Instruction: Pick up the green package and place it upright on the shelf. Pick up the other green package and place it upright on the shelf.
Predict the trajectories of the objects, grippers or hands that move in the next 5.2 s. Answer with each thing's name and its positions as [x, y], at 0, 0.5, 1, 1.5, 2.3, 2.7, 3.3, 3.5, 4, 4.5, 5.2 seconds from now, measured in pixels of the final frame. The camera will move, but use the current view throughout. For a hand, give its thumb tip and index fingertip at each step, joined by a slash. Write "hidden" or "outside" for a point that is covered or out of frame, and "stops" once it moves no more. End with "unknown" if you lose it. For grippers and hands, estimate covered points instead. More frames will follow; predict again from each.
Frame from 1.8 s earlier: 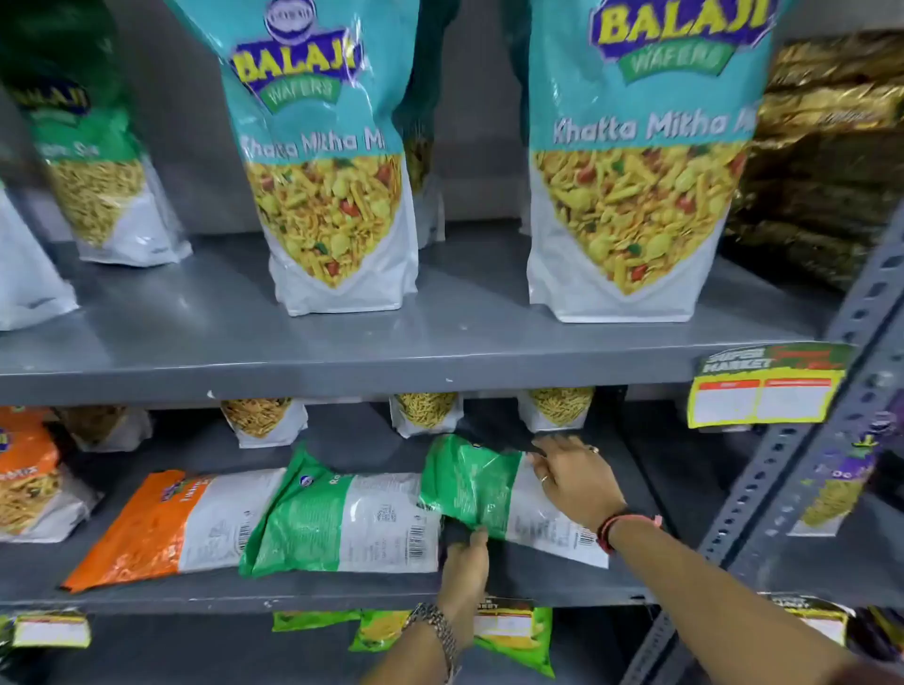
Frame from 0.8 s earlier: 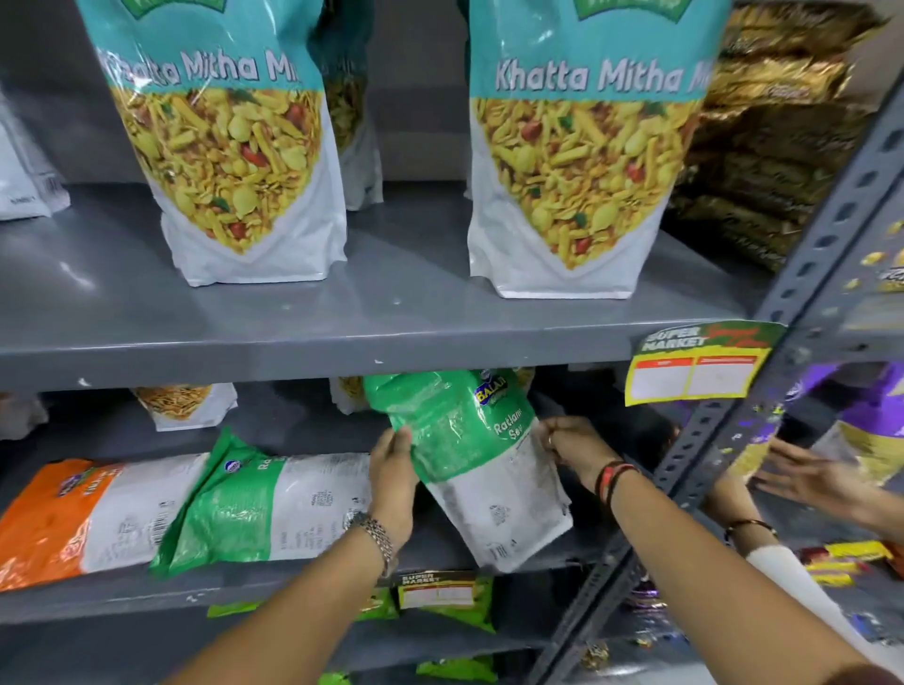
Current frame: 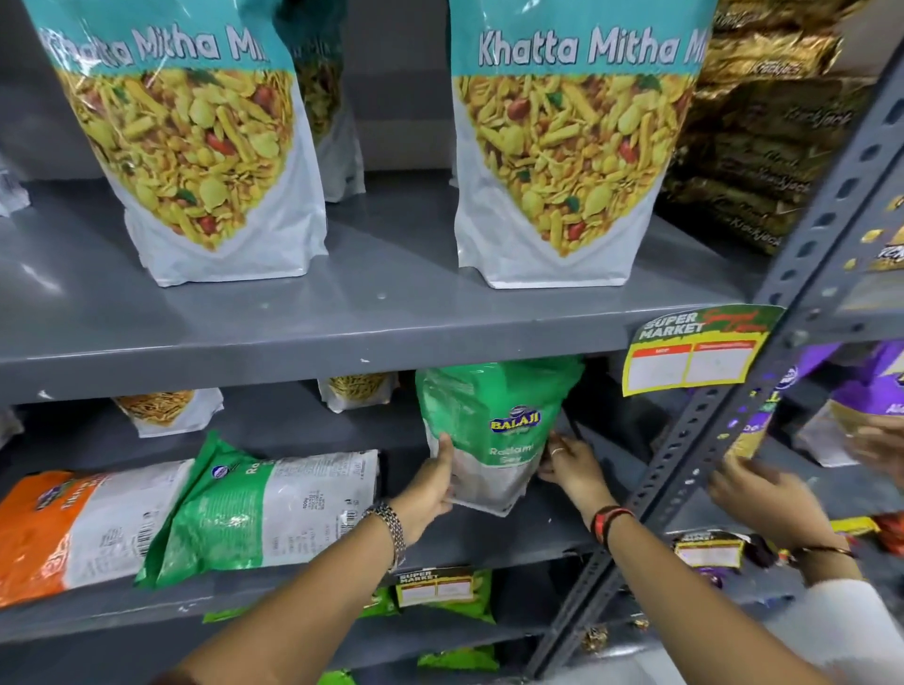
green Balaji Ratlami Sev package: [494, 431] [493, 445] [493, 439] [511, 423] [524, 421] stops
green Balaji Ratlami Sev package: [261, 511] [261, 511] [261, 511] [261, 511] [270, 515] [272, 504] [299, 441] [306, 442] [301, 461] [295, 459] [317, 441]
left hand: [445, 432]/[455, 455] [442, 420]/[454, 442] [504, 500]/[512, 506] [479, 479]/[472, 455] [259, 557]/[271, 555] [247, 542]/[253, 547] [250, 421]/[256, 424] [290, 467]/[306, 480] [295, 472]/[301, 476] [318, 523]/[326, 517] [263, 464]/[295, 465]
right hand: [550, 438]/[529, 445] [549, 464]/[528, 476] [544, 390]/[507, 414] [580, 448]/[553, 447] [332, 429]/[344, 436] [329, 447]/[336, 446] [391, 446]/[381, 450] [393, 437]/[385, 453] [350, 483]/[335, 518] [363, 387]/[333, 406] [389, 478]/[381, 489]

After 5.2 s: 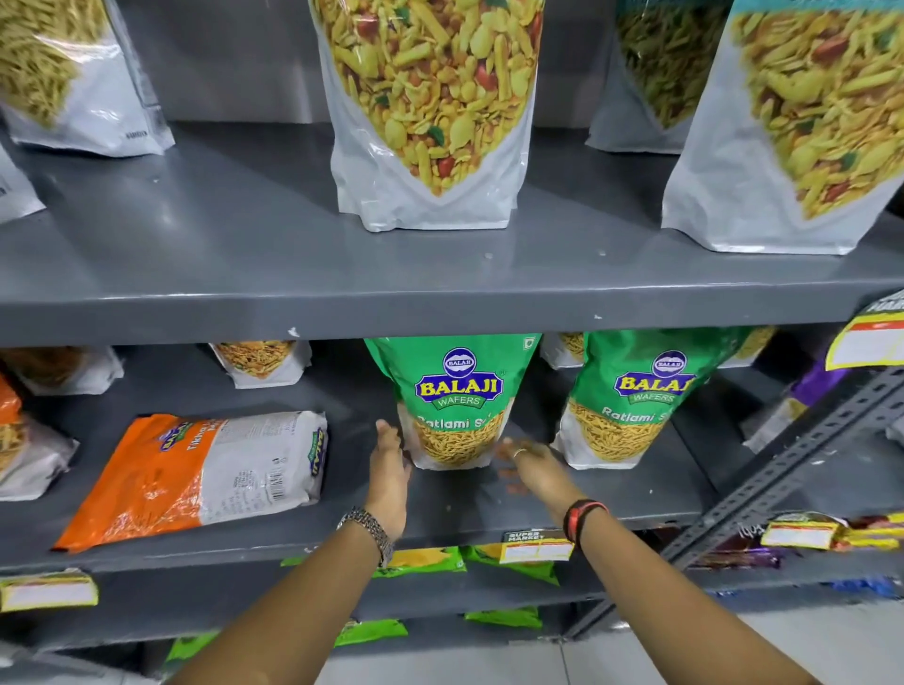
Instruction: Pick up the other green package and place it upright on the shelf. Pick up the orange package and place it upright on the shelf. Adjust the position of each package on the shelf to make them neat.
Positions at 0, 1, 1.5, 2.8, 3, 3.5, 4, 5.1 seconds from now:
orange Balaji Tikha Mitha Mix package: [201, 473] [217, 470] [179, 413] [219, 427] [206, 424] [225, 409] stops
orange Balaji Tikha Mitha Mix package: [20, 441] [20, 441] [20, 441] [20, 441] [20, 441] [20, 441] [20, 441] [42, 416]
left hand: [383, 419]/[402, 423] [187, 511]/[215, 516] [92, 395]/[108, 407] [162, 479]/[193, 483] [176, 473]/[216, 475] [151, 401]/[207, 401] [34, 488]/[55, 487] outside
right hand: [505, 441]/[491, 451] [239, 409]/[251, 412] [263, 403]/[249, 397] [281, 372]/[273, 388] [245, 350]/[218, 374] [306, 395]/[291, 412] [202, 490]/[199, 494] [10, 475]/[62, 433]

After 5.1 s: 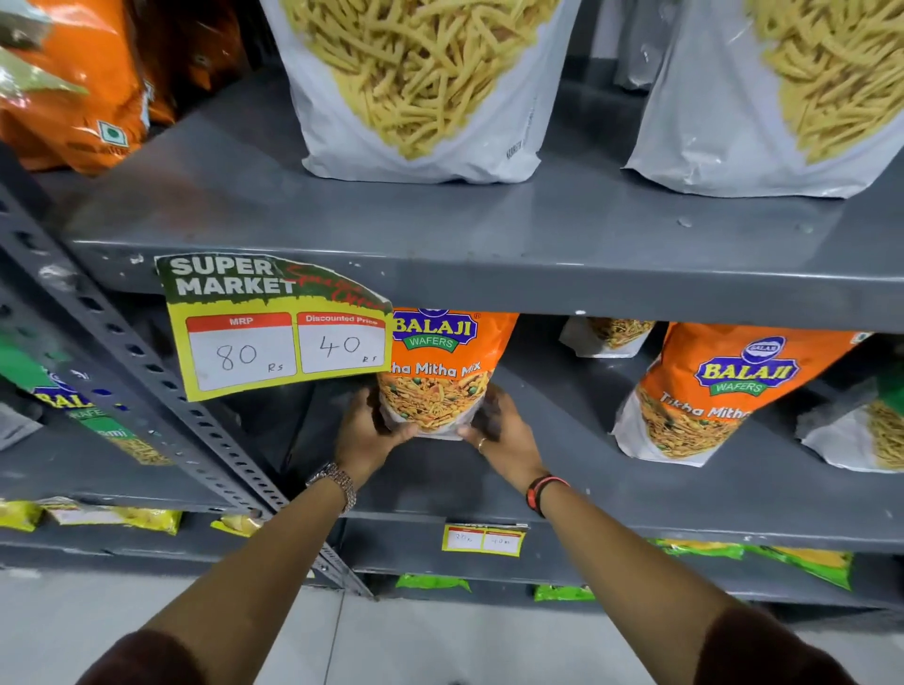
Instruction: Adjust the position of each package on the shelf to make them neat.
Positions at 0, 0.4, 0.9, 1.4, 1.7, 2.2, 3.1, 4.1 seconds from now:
green Balaji Ratlami Sev package: [864, 421] [864, 421] [864, 421] [864, 421] [864, 421] [864, 421] outside outside
orange Balaji Tikha Mitha Mix package: [720, 391] [720, 391] [714, 387] [686, 382] [677, 379] stops
orange Balaji Tikha Mitha Mix package: [435, 370] [408, 367] [408, 367] [408, 367] [408, 367] [408, 367] [408, 367] hidden
left hand: [419, 428]/[382, 392] [488, 474]/[463, 450] [686, 456]/[626, 398] [668, 434]/[617, 386] [650, 453]/[594, 407] [796, 493]/[756, 455] outside/[867, 438] outside
right hand: [458, 429]/[477, 391] [629, 471]/[631, 457] [720, 461]/[748, 396] [674, 443]/[701, 402] [710, 460]/[728, 405] outside outside outside

